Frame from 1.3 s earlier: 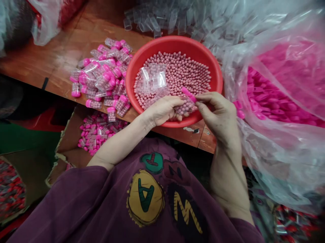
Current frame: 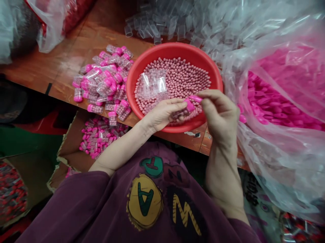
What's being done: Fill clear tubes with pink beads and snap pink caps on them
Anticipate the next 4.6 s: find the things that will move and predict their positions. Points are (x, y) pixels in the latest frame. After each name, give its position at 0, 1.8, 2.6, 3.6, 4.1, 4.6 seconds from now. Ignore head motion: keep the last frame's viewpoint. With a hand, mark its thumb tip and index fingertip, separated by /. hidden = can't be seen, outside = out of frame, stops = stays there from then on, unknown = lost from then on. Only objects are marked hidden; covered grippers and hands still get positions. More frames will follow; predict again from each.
clear plastic tube: hidden hidden (165, 107) (191, 97) (196, 98) (201, 98)
left hand: (195, 102)/(189, 107) (172, 106)/(173, 102) (163, 109)/(167, 106) (188, 106)/(195, 98) (182, 104)/(183, 106) (197, 106)/(203, 97)
right hand: (194, 101)/(192, 93) (218, 119)/(214, 115) (167, 114)/(165, 112) (226, 125)/(223, 117) (236, 138)/(229, 133) (219, 112)/(221, 112)

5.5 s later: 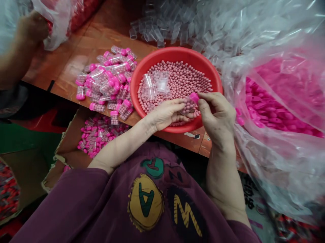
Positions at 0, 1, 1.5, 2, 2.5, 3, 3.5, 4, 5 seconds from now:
clear plastic tube: (189, 107) (183, 108) (183, 109) (181, 111) hidden hidden hidden hidden hidden
pink flip cap: (194, 98) (188, 102) (188, 103) (184, 102) hidden hidden hidden hidden hidden
clear plastic tube: hidden hidden hidden hidden (164, 105) (177, 104) (189, 104) (197, 104) (189, 114)
left hand: (188, 104)/(191, 103) (190, 101)/(190, 100) (198, 104)/(190, 103) (200, 102)/(189, 105) (134, 48)/(127, 39) (166, 106)/(166, 110) (184, 111)/(189, 107) (201, 108)/(198, 99) (193, 111)/(192, 109)
right hand: (199, 100)/(194, 95) (191, 111)/(185, 98) (174, 116)/(187, 94) (172, 112)/(182, 101) (187, 94)/(182, 94) (184, 99)/(182, 93) (228, 127)/(224, 123) (222, 115)/(215, 108) (211, 112)/(208, 108)

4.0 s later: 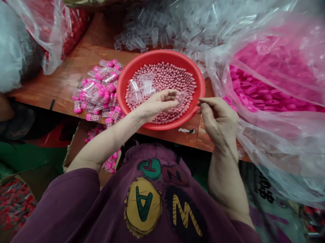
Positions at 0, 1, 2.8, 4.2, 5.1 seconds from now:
clear plastic tube: (178, 99) (174, 109) (171, 105) (166, 105) (165, 104)
pink flip cap: hidden hidden (209, 108) (170, 99) (166, 97)
left hand: (181, 102)/(179, 94) (176, 106)/(176, 104) (171, 106)/(171, 99) (174, 97)/(169, 97) (172, 95)/(169, 95)
right hand: (202, 105)/(195, 100) (192, 104)/(190, 101) (204, 112)/(204, 106) (162, 110)/(166, 96) (161, 113)/(164, 91)

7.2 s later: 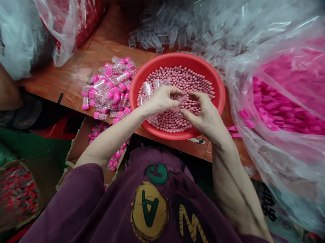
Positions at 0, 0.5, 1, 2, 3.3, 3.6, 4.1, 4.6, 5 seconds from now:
clear plastic tube: (180, 99) (194, 94) (193, 100) (190, 111) (176, 113) (181, 119) (180, 111) (177, 110) (178, 114)
pink flip cap: (233, 128) (233, 128) (225, 130) (191, 99) (178, 102) (189, 113) (186, 106) (184, 106) (183, 110)
left hand: (177, 103)/(184, 97) (198, 100)/(196, 92) (181, 99)/(186, 101) (191, 110)/(196, 109) (181, 110)/(183, 109) (198, 120)/(193, 119) (186, 107)/(187, 105) (185, 111)/(186, 107) (184, 115)/(185, 112)
right hand: (181, 110)/(185, 96) (197, 94)/(195, 91) (232, 129)/(224, 123) (196, 105)/(197, 99) (183, 114)/(178, 111) (189, 99)/(183, 99) (175, 118)/(184, 104) (174, 119)/(182, 102) (177, 116)/(179, 112)

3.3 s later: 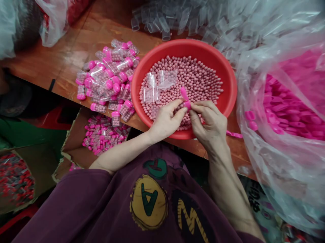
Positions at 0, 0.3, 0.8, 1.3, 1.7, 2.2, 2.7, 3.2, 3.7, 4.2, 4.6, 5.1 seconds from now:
clear plastic tube: (182, 110) (188, 118) (187, 109) (183, 107) (184, 111) (182, 110) hidden hidden hidden hidden hidden hidden
pink flip cap: (186, 99) (197, 111) (194, 103) (192, 103) (189, 108) (186, 105) hidden hidden hidden hidden hidden hidden
clear plastic tube: hidden hidden hidden hidden hidden hidden (183, 105) (196, 105) (202, 105) (208, 106) (196, 112) (189, 108)
pink flip cap: (234, 134) (234, 134) (234, 134) (234, 134) (234, 134) (234, 134) (234, 134) (234, 134) (234, 134) (243, 129) (210, 104) (203, 95)
left hand: (188, 107)/(190, 106) (209, 121)/(201, 119) (195, 104)/(195, 102) (192, 109)/(194, 105) (191, 113)/(192, 110) (196, 106)/(192, 108) (164, 87)/(166, 79) (189, 108)/(193, 108) (183, 108)/(184, 108) (208, 111)/(212, 106) (194, 113)/(207, 106) (188, 104)/(195, 101)
right hand: (191, 112)/(185, 109) (201, 96)/(193, 95) (180, 116)/(192, 101) (179, 117)/(190, 99) (183, 113)/(185, 109) (175, 117)/(184, 102) (185, 107)/(185, 110) (203, 97)/(198, 96) (241, 135)/(236, 132) (249, 121)/(248, 122) (225, 100)/(223, 94) (208, 99)/(207, 88)

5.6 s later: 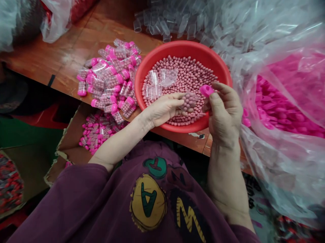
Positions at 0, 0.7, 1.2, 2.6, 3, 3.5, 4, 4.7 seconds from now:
clear plastic tube: (189, 103) (189, 104) (188, 103) (183, 102) (185, 104) (185, 104) (184, 102) (183, 108)
pink flip cap: (207, 90) (204, 94) (193, 96) (197, 101) (199, 103) (198, 104) (200, 100) (188, 101)
left hand: (188, 101)/(198, 94) (189, 98)/(195, 97) (191, 99)/(193, 98) (197, 98)/(191, 96) (198, 103)/(193, 99) (198, 102)/(191, 97) (199, 102)/(191, 97) (200, 105)/(191, 104)
right hand: (210, 94)/(208, 85) (203, 96)/(201, 90) (197, 96)/(192, 92) (198, 106)/(203, 91) (201, 102)/(213, 91) (211, 101)/(216, 96) (188, 110)/(208, 88) (173, 109)/(184, 104)

